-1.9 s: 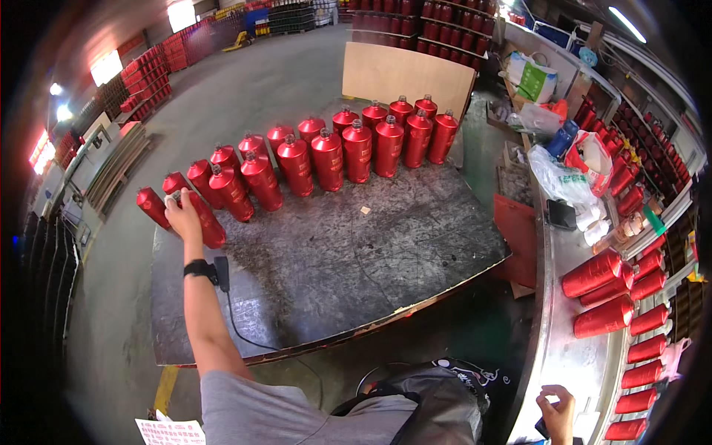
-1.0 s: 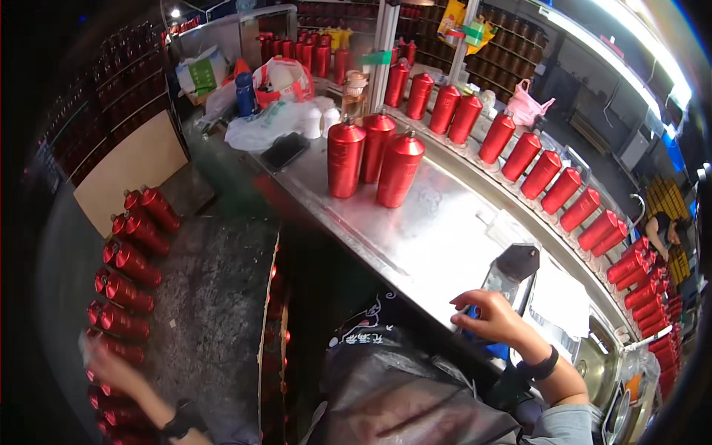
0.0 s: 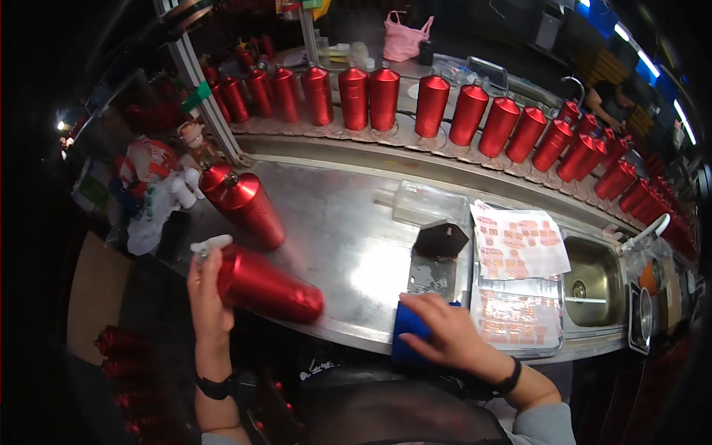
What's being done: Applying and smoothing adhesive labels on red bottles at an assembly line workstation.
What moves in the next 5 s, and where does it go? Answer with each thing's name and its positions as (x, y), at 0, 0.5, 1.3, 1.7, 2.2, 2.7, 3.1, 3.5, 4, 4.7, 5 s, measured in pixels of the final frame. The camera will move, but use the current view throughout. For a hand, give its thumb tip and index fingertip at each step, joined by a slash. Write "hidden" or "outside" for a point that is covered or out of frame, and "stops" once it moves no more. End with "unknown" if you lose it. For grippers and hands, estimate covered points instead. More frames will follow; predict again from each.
red metallic bottle: (267, 287) (441, 317) (443, 304) (435, 303) (429, 297) stops
red metallic bottle: (384, 99) (384, 99) (384, 99) (384, 99) (510, 125) (510, 139) (449, 140) (373, 122) (366, 113) (489, 113) (506, 120)
red metallic bottle: hidden (324, 73) (324, 73) (324, 73) (324, 73) (324, 73) (324, 73) (324, 73) (436, 93) (540, 133) (558, 170)
dark blue squeegee card: hidden hidden (525, 304) (506, 139) (521, 142) (539, 174) (484, 176) (451, 136) (432, 113) (544, 182) (561, 224)
left hand: (211, 252)/(222, 241) (459, 289)/(444, 260) (469, 302)/(435, 249) (450, 302)/(421, 253) (388, 173)/(370, 156) (478, 158)/(456, 109) (460, 163)/(429, 103) (387, 128)/(352, 90) (378, 115)/(344, 87) (499, 122)/(483, 86) (509, 128)/(494, 107)
right hand: (408, 335)/(404, 295) (451, 381)/(474, 317) (506, 295)/(514, 258) (494, 115)/(522, 96) (507, 121)/(527, 110) (513, 149)/(527, 112) (444, 154)/(450, 111) (422, 110)/(444, 81) (418, 92)/(449, 86) (528, 148)/(553, 137) (551, 189)/(569, 176)

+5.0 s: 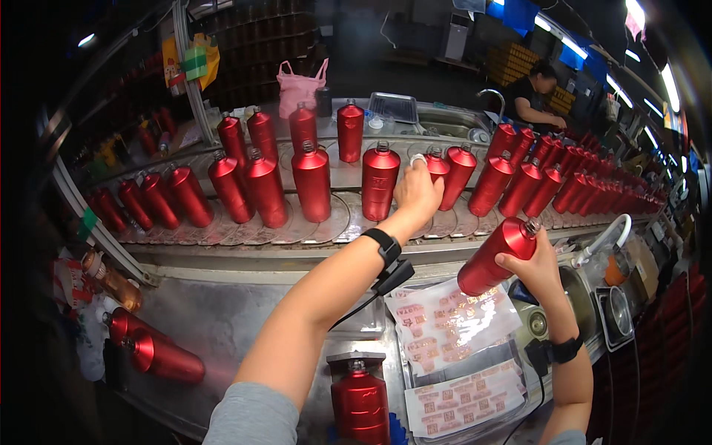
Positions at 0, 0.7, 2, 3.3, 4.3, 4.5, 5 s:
red metallic bottle: (167, 357) (167, 357) (167, 357) (168, 348) (180, 340) (174, 356) (157, 346)
red metallic bottle: (432, 178) (399, 200) (194, 297) (141, 298) stops
red metallic bottle: (497, 257) (485, 276) (233, 280) (196, 271) stops
red metallic bottle: (230, 188) (230, 188) (230, 188) (392, 231) (210, 312) (180, 295) (180, 295)
dark blue squeegee card: (523, 293) (521, 311) (271, 294) (451, 245) (224, 337) (252, 329) (361, 444)
left hand: (439, 186)/(417, 165) (406, 158)/(394, 158) (174, 261)/(157, 264) (153, 364)/(117, 336) (163, 356)/(122, 334) (158, 362)/(121, 343) (208, 392)/(184, 350)
right hand: (501, 256)/(524, 227) (493, 277)/(516, 241) (227, 301)/(242, 234) (400, 210)/(437, 174) (183, 334)/(193, 275) (201, 314)/(210, 269) (320, 416)/(336, 388)

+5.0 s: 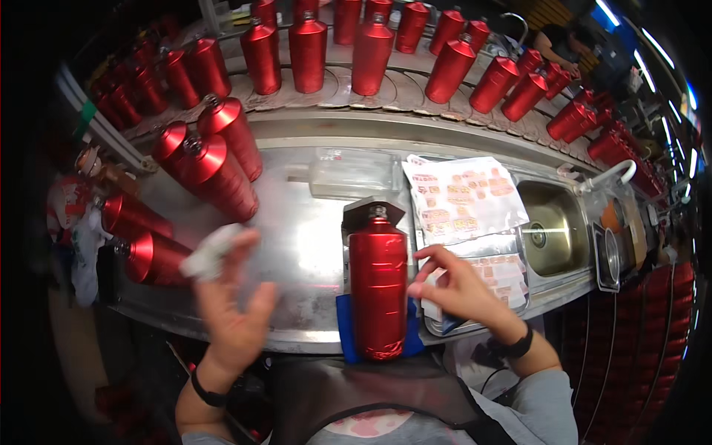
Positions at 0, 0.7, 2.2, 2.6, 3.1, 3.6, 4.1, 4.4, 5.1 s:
red metallic bottle: (378, 287) (336, 275) (324, 264) stops
dark blue squeegee card: (451, 322) (491, 211) (351, 300) (344, 300) (358, 288) (354, 290) (349, 291) (352, 293) (350, 286)
left hand: (279, 285)/(240, 230) (328, 266)/(319, 226) (311, 253)/(304, 220) (314, 238)/(302, 213) (308, 256)/(300, 220) (312, 263)/(304, 226) (308, 258)/(302, 224) (308, 262)/(304, 226) (310, 253)/(305, 220)
right hand: (409, 292)/(416, 260) (487, 186)/(499, 179) (335, 252)/(344, 255) (337, 257)/(344, 262) (341, 240)/(349, 243) (325, 220)/(348, 218) (326, 253)/(347, 230) (326, 256)/(347, 230) (329, 250)/(347, 225)

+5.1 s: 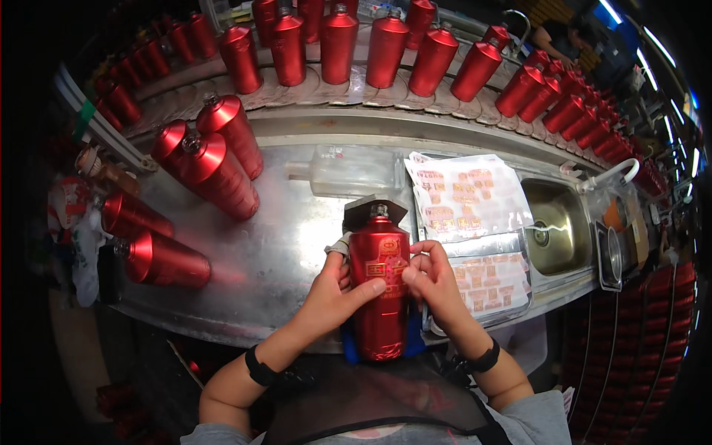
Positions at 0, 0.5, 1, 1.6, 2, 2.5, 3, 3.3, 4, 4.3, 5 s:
dark blue squeegee card: (425, 315) (419, 311) (417, 300) (414, 301) hidden hidden hidden hidden hidden (412, 294) (413, 297)
right hand: (400, 276)/(413, 244) (397, 263)/(408, 246) (394, 252)/(409, 238) (387, 254)/(406, 236) (388, 247)/(404, 238) (383, 249)/(407, 237) (384, 251)/(405, 237) (387, 250)/(406, 235) (386, 244)/(403, 235) stops

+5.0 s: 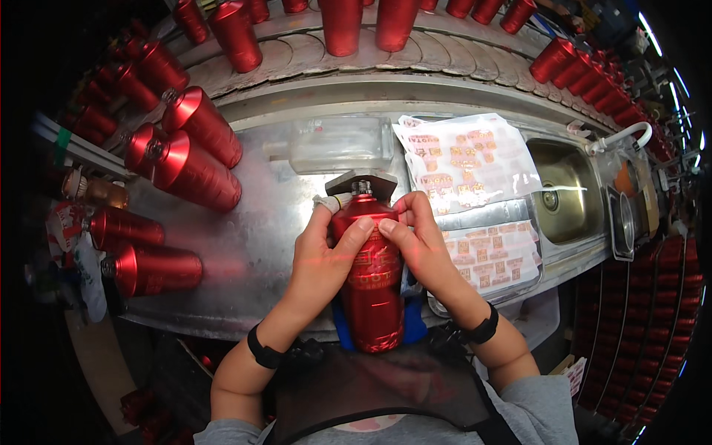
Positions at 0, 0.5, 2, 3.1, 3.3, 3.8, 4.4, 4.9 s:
dark blue squeegee card: (408, 283) hidden hidden hidden hidden (413, 301) (405, 298) (419, 305)
left hand: (369, 220)/(358, 197) (371, 273)/(340, 221) (377, 255)/(338, 204) (374, 270)/(336, 208) (375, 256)/(334, 203) (344, 246)/(335, 212) (351, 251)/(344, 216) (358, 255)/(340, 211)
right hand: (378, 226)/(397, 214) (387, 265)/(395, 234) (382, 251)/(389, 232) (383, 265)/(395, 237) (380, 251)/(392, 237) (382, 250)/(398, 230) (368, 256)/(401, 223) (397, 249)/(398, 221)

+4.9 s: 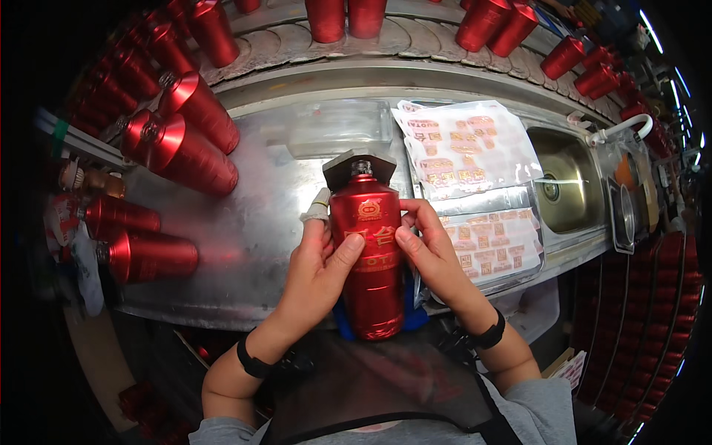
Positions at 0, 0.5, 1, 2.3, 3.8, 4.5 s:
dark blue squeegee card: (418, 289) (414, 286) hidden hidden (421, 247) (406, 239)
left hand: (355, 234)/(337, 192) (368, 237)/(336, 191) (367, 268)/(339, 209) (359, 262)/(338, 208) (372, 225)/(337, 187) (360, 206)/(348, 182)
right hand: (395, 231)/(396, 203) (387, 226)/(397, 203) (386, 260)/(395, 217) (391, 259)/(393, 221) (418, 239)/(428, 217) (401, 240)/(409, 213)

